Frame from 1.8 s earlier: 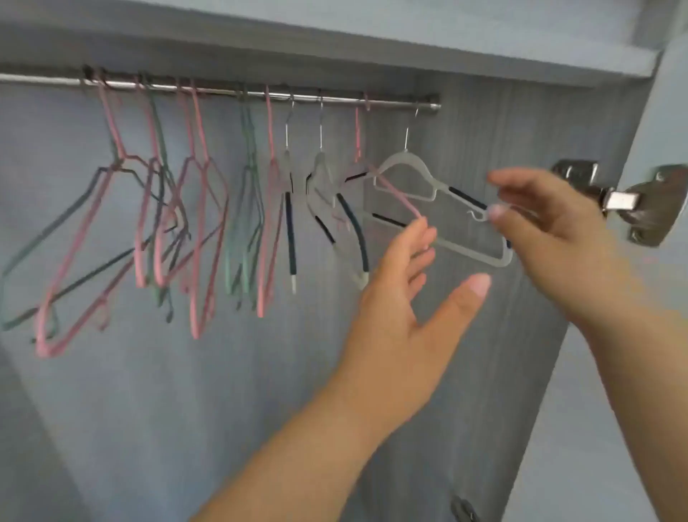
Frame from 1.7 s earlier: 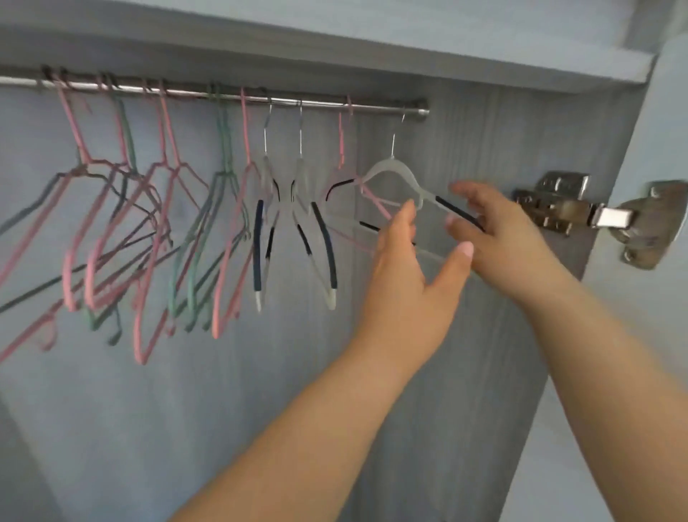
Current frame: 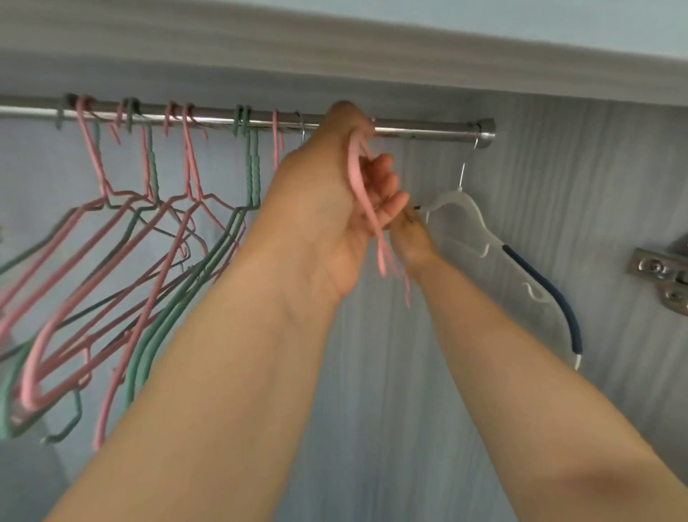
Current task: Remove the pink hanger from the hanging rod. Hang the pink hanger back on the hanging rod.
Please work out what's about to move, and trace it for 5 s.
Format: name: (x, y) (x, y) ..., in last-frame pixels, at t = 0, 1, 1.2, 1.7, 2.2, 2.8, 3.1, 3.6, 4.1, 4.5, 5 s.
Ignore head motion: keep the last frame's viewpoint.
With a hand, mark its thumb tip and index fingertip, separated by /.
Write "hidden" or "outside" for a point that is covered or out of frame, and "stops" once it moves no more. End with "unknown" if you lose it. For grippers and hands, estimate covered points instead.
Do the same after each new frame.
pink wire hanger: (371, 210) (368, 251) (394, 294) (523, 384) (503, 358) (425, 258) (431, 269) (418, 274) stops
white hanger with navy pads: (335, 283) (335, 283) (335, 283) (335, 283) (335, 283) (337, 233) (347, 237) (364, 268) (398, 267) (403, 270) (388, 271)
white hanger with navy pads: (269, 281) (269, 281) (269, 281) (269, 281) (269, 281) (269, 281) (269, 281) (269, 281) (269, 281) (269, 281) (263, 256)
left hand: (378, 129)/(405, 151) (322, 237)/(338, 220) (312, 255)/(323, 245) (423, 264)/(397, 259) (415, 277)/(394, 217) (367, 281)/(343, 208) (353, 280)/(342, 229) (375, 271)/(351, 221) (432, 296)/(381, 236) (241, 243)/(184, 161) (244, 294)/(218, 227)
right hand: (387, 197)/(374, 208) (420, 257)/(413, 285) (456, 298)/(441, 316) (599, 339)/(560, 321) (491, 238)/(462, 250) (414, 198)/(410, 205) (416, 197)/(410, 204) (342, 237)/(357, 233) (394, 237)/(393, 228) (393, 234)/(406, 211) (235, 250)/(275, 236)

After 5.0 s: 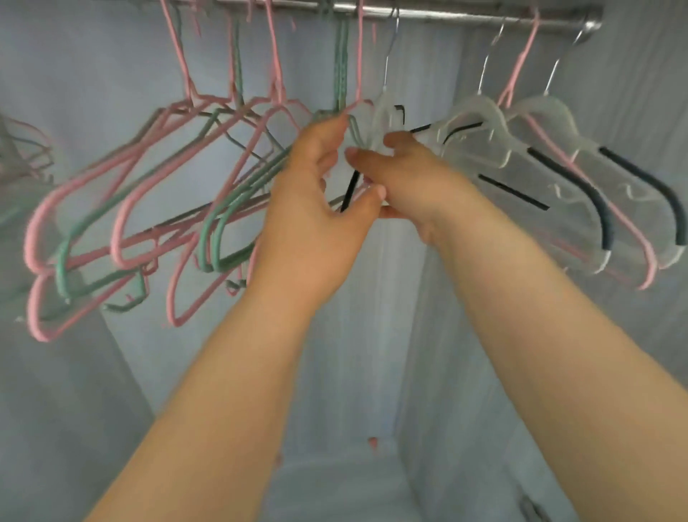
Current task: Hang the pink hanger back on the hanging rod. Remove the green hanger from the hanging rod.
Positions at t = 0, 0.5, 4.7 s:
white hanger with navy pads: (374, 156) (416, 181) (458, 179)
green wire hanger: (274, 194) (274, 194) (379, 280)
left hand: (380, 186)/(349, 118) (349, 173)/(311, 80) (394, 262)/(416, 191)
right hand: (346, 150)/(369, 141) (422, 159)/(418, 156) (394, 197)/(402, 193)

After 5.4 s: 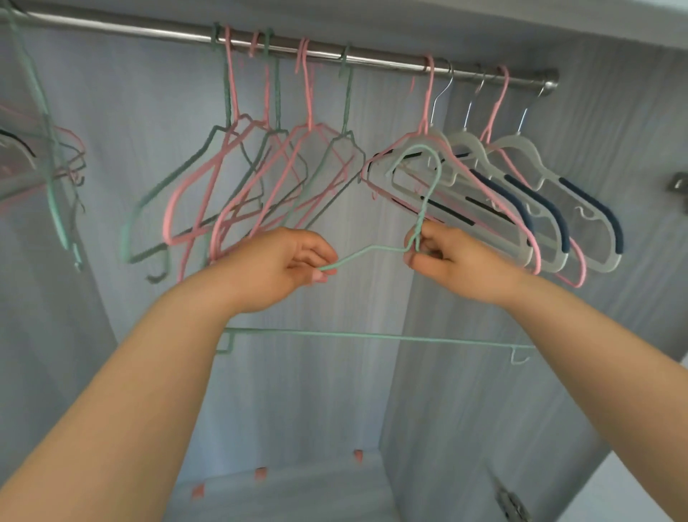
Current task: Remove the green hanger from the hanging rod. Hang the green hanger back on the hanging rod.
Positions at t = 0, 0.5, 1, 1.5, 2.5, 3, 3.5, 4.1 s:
green wire hanger: (392, 291) (443, 340) (481, 268) (402, 217) (401, 203) (406, 195) stops
green wire hanger: (328, 188) (328, 188) (328, 188) (328, 188) (328, 188) (328, 188) (349, 166) (337, 169)
left hand: (323, 276)/(344, 262) (383, 268)/(394, 261) (423, 197)/(412, 184) (423, 201)/(401, 178) (434, 216)/(417, 185) (488, 206)/(447, 161) (404, 180)/(371, 118) (355, 146)/(342, 128)
right hand: (402, 255)/(411, 262) (429, 254)/(442, 302) (438, 154)/(436, 180) (391, 126)/(387, 139) (378, 126)/(370, 135) (377, 133)/(379, 104) (338, 162)/(335, 177) (334, 139)/(336, 146)

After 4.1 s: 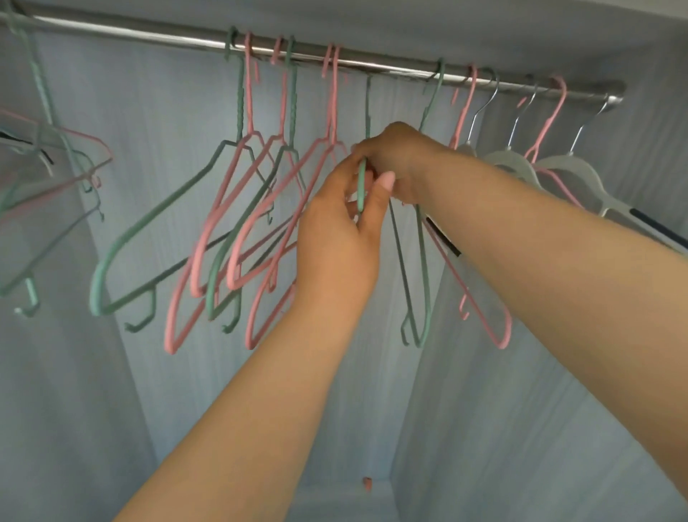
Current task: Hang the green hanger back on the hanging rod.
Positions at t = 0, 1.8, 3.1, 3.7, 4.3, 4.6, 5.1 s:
green wire hanger: (362, 194) (319, 337) hidden hidden (553, 413) (410, 338) (443, 291)
left hand: (386, 170)/(370, 147) (10, 245)/(19, 261) unknown
right hand: (359, 157)/(362, 166) (400, 239)/(363, 245) unknown

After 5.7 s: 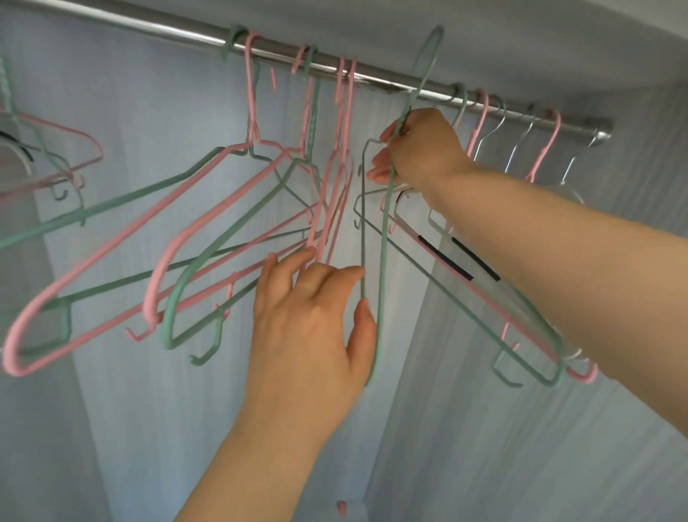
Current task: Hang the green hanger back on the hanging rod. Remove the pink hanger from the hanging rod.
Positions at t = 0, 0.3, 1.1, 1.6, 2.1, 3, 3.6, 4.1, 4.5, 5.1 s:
green wire hanger: (378, 231) (408, 243) (411, 273) stops
pink wire hanger: (340, 215) (340, 215) (348, 212) (384, 246) (408, 258) (397, 284) stops
pink wire hanger: (325, 210) (325, 210) (325, 210) (345, 225) (338, 229) (337, 180) (347, 204) (387, 314) (384, 342) (291, 484)
left hand: (358, 300)/(354, 272) (355, 295)/(356, 267) (337, 278)/(321, 205) (364, 282)/(354, 196) (378, 294)/(338, 210) (363, 243)/(367, 189) (371, 307)/(339, 241) (315, 298)/(270, 232) (272, 312)/(291, 290) (152, 440)/(265, 395)
right hand: (389, 147)/(384, 146) (396, 162)/(385, 171) (330, 249)/(322, 245) (382, 237)/(361, 252) (401, 209)/(403, 180) (360, 177)/(352, 189) (377, 193)/(371, 202) (523, 296)/(476, 303) (644, 304)/(588, 329) (507, 438)/(489, 460)

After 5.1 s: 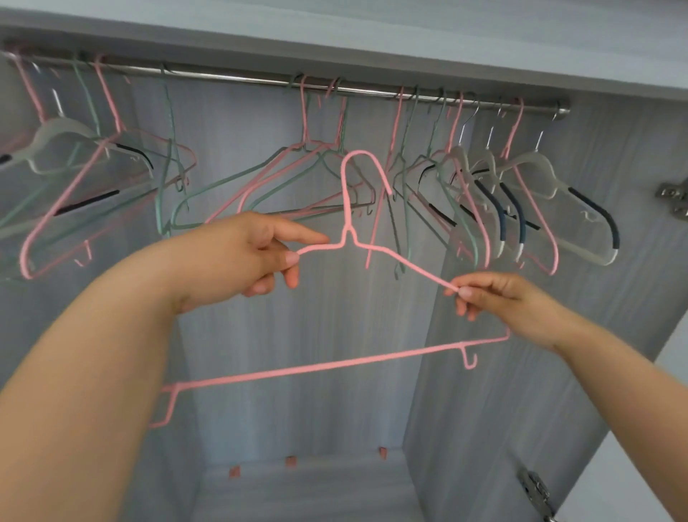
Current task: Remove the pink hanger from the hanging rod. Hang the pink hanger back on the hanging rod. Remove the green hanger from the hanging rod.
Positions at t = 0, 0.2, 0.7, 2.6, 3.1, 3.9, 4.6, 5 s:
pink wire hanger: (344, 301) (306, 307) (279, 272) (369, 190) (364, 201) (350, 196) stops
green wire hanger: (312, 188) (312, 188) (312, 188) (312, 188) (312, 188) (309, 189) (338, 152) (324, 170)
left hand: (296, 253)/(334, 238) (243, 245)/(288, 238) (240, 270)/(279, 244) (393, 241)/(389, 198) (385, 262)/(382, 222) (306, 209)/(297, 167) (325, 165)/(333, 126) (312, 150)/(299, 126)
right hand: (459, 293)/(445, 298) (394, 312)/(381, 316) (315, 250)/(318, 227) (365, 144)/(365, 143) (362, 153)/(356, 157) (320, 179)/(314, 178) (329, 147)/(324, 146) (328, 151)/(323, 146)

